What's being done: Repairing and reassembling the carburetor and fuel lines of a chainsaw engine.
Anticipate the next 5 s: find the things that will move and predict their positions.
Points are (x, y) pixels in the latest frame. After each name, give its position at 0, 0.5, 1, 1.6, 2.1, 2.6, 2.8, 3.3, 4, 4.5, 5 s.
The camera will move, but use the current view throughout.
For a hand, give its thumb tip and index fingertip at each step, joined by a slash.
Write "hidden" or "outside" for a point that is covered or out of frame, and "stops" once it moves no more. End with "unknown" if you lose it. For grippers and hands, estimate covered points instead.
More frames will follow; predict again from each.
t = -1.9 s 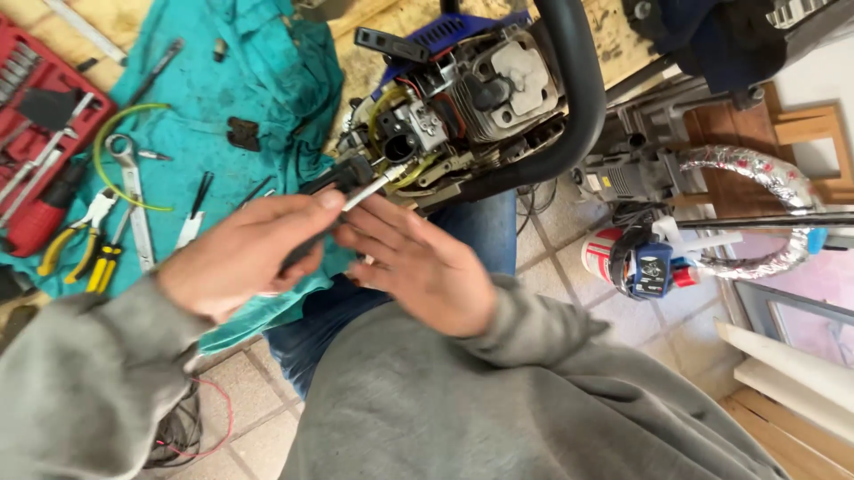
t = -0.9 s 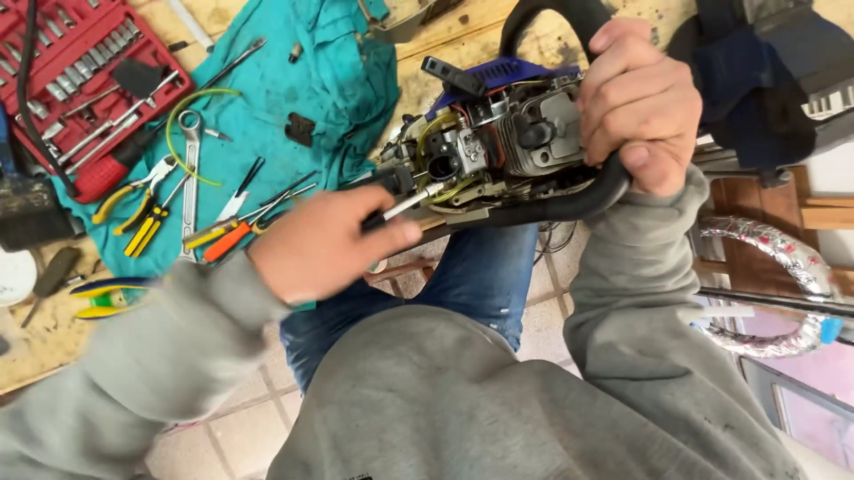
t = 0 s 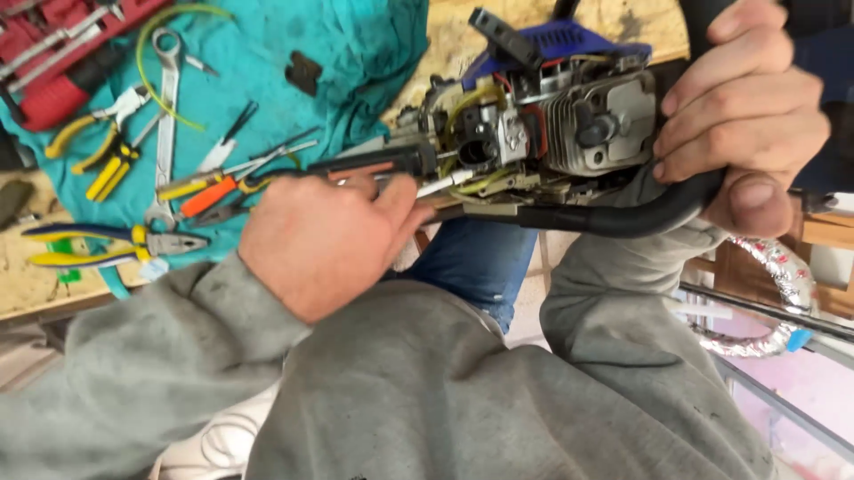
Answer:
blue chainsaw with exposed engine: (547, 127) (553, 144) (542, 179) (534, 203) (539, 143) (562, 157) (554, 168) (559, 181) (538, 190) (573, 159) (573, 159)
black-handled socket driver: (416, 192) (400, 194) (408, 204) (397, 203) (410, 189) (408, 192) (416, 198) (245, 107) (275, 85) stops
small black and beige fuel filter: outside outside outside outside outside outside outside (285, 33) (254, 117) (295, 293) (334, 313)
left hand: (411, 209)/(382, 196) (401, 193)/(364, 201) (416, 196)/(371, 196) (402, 186)/(398, 223) (409, 159)/(378, 190) (402, 200)/(343, 199) (412, 215)/(367, 212) (242, 126)/(213, 120) (236, 175)/(231, 132) (257, 349)/(251, 324) (317, 310)/(322, 321)
right hand: (757, 194)/(657, 170) (802, 208)/(692, 191) unknown

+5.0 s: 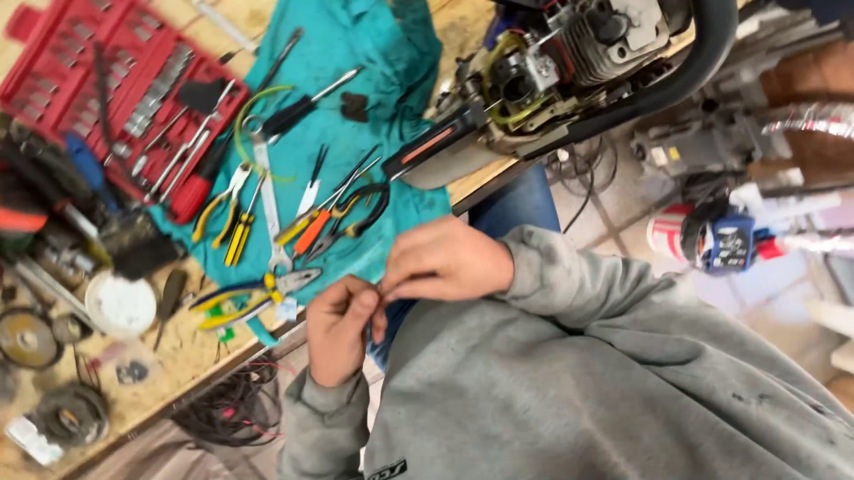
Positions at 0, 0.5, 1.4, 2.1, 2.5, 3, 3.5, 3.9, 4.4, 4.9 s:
small black and beige fuel filter: (379, 292) (375, 285) (404, 259) (362, 295) (364, 299) (375, 289) (377, 301) (374, 309) (384, 293) (364, 298)
teal cloth: (334, 140) (334, 140) (334, 140) (353, 231) (351, 240) (362, 250) (375, 249) (383, 249) (383, 243) (305, 168)
left hand: (365, 294)/(374, 307) (345, 293)/(354, 283) (334, 341)/(325, 342) (347, 336)/(331, 313) (348, 326)/(334, 320) (345, 333)/(325, 334) (347, 335)/(331, 334) (348, 329)/(338, 324) (334, 325)/(331, 322) (364, 307)/(347, 293)
right hand: (395, 300)/(387, 293) (405, 282)/(408, 274) (379, 276)/(371, 262) (344, 319)/(325, 312) (354, 313)/(339, 309) (358, 308)/(345, 296) (345, 312)/(367, 315) (358, 330)/(351, 319) (361, 315)/(350, 303) (372, 301)/(362, 295)

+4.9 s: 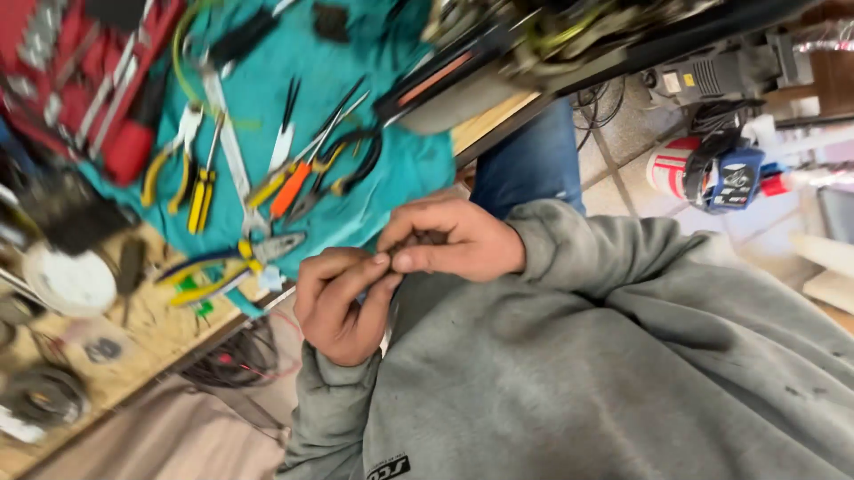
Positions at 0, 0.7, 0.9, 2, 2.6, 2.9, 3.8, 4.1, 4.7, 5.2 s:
small black and beige fuel filter: (388, 256) (411, 135) (391, 135) (476, 39) (518, 29) hidden hidden hidden hidden hidden
left hand: (394, 270)/(377, 256) (422, 139)/(398, 113) (404, 140)/(372, 115) (463, 52)/(464, 19) (485, 54)/(515, 12) (491, 65)/(527, 22) (462, 56)/(506, 18) (462, 51)/(493, 25) (544, 52)/(587, 30) (556, 62)/(586, 57)
right hand: (405, 265)/(392, 257) (586, 170)/(564, 112) (594, 52)/outside (603, 74)/(539, 37) (600, 88)/(544, 56) (592, 86)/(548, 65) (548, 114)/(532, 101) (540, 110)/(514, 97) (596, 121)/(576, 102) (617, 102)/(605, 96)

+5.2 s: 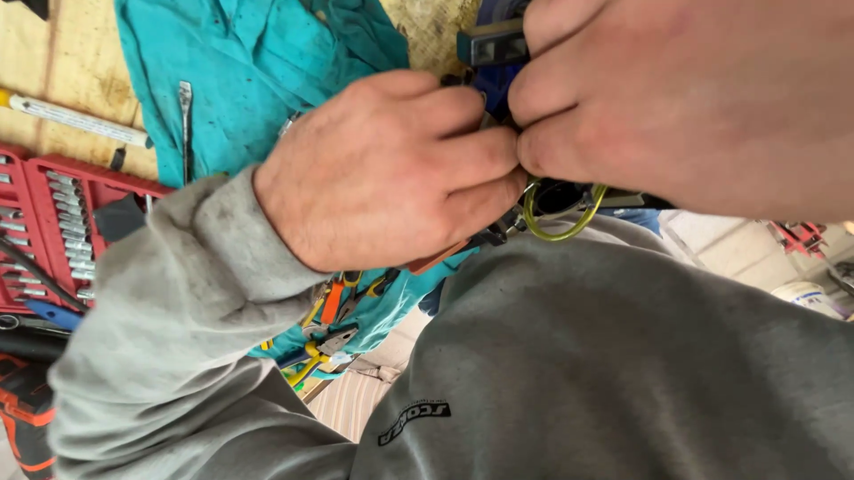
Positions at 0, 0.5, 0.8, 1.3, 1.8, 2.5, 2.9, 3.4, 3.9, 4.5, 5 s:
left hand: (485, 198)/(516, 179) (480, 189)/(502, 169) (477, 147)/(485, 124) (489, 166)/(506, 141) (481, 171)/(515, 157) (508, 168)/(541, 155) (514, 162)/(533, 137) (506, 167)/(534, 142) (515, 165)/(533, 142) (509, 246)/(499, 144) (480, 219)/(473, 135)
right hand: (602, 154)/(587, 148) (615, 135)/(606, 116) (626, 137)/(612, 104) (585, 259)/(595, 197) (533, 277)/(559, 182) (549, 318)/(532, 173) (523, 291)/(527, 167) (523, 283)/(540, 168) (530, 286)/(540, 168) (504, 288)/(518, 188) (509, 276)/(476, 179)

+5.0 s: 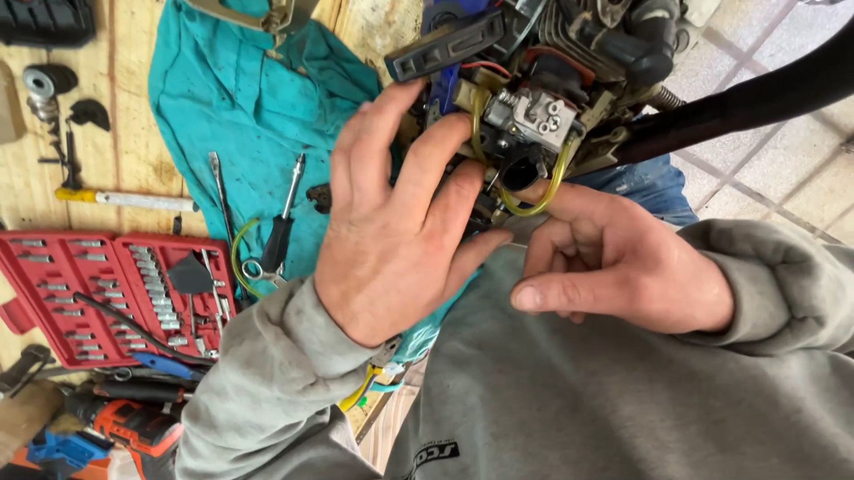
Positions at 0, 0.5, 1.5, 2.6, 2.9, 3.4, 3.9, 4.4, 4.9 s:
left hand: (495, 242)/(472, 165) (495, 209)/(481, 167) (486, 243)/(457, 181) (477, 235)/(446, 184) (485, 233)/(450, 182) (473, 258)/(442, 205) (462, 227)/(451, 204) (483, 191)/(449, 204) (486, 177)/(458, 192)
right hand: (532, 300)/(485, 201) (522, 308)/(508, 207) (520, 292)/(478, 226) (529, 292)/(488, 201) (520, 310)/(486, 196) (498, 324)/(503, 235) (497, 327)/(509, 247) (497, 307)/(506, 221) (497, 300)/(502, 201)

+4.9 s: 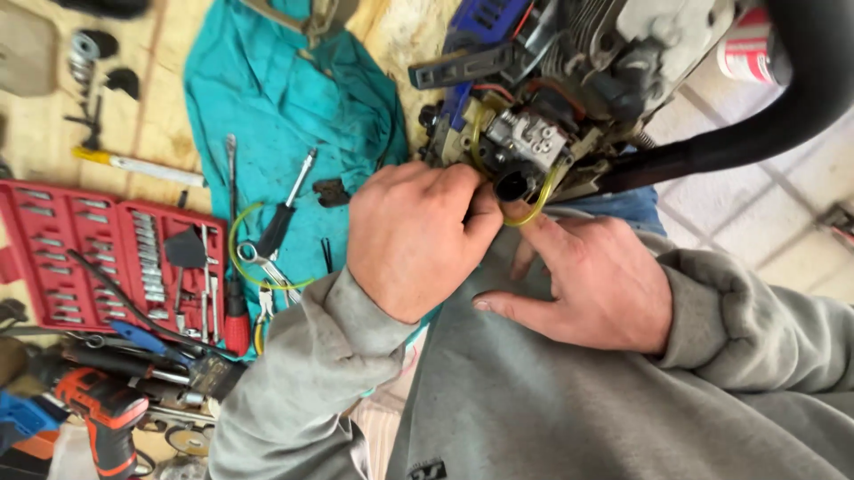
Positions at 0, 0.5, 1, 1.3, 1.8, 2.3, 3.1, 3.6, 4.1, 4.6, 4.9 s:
left hand: (490, 193)/(463, 205) (484, 195)/(460, 204) (480, 192)/(466, 186) (478, 183)/(466, 175) (472, 187)/(458, 184) (471, 189)/(458, 186) (432, 189)/(424, 180) (450, 175)/(442, 164) (462, 176)/(459, 167) (458, 189)/(452, 167) (472, 191)/(466, 172)
right hand: (490, 307)/(500, 216) (483, 306)/(493, 184) (499, 317)/(478, 195) (493, 308)/(476, 185) (500, 306)/(480, 188) (525, 316)/(483, 210) (522, 325)/(488, 244) (513, 325)/(501, 178) (520, 335)/(509, 172) (518, 335)/(508, 179) (529, 334)/(511, 185)

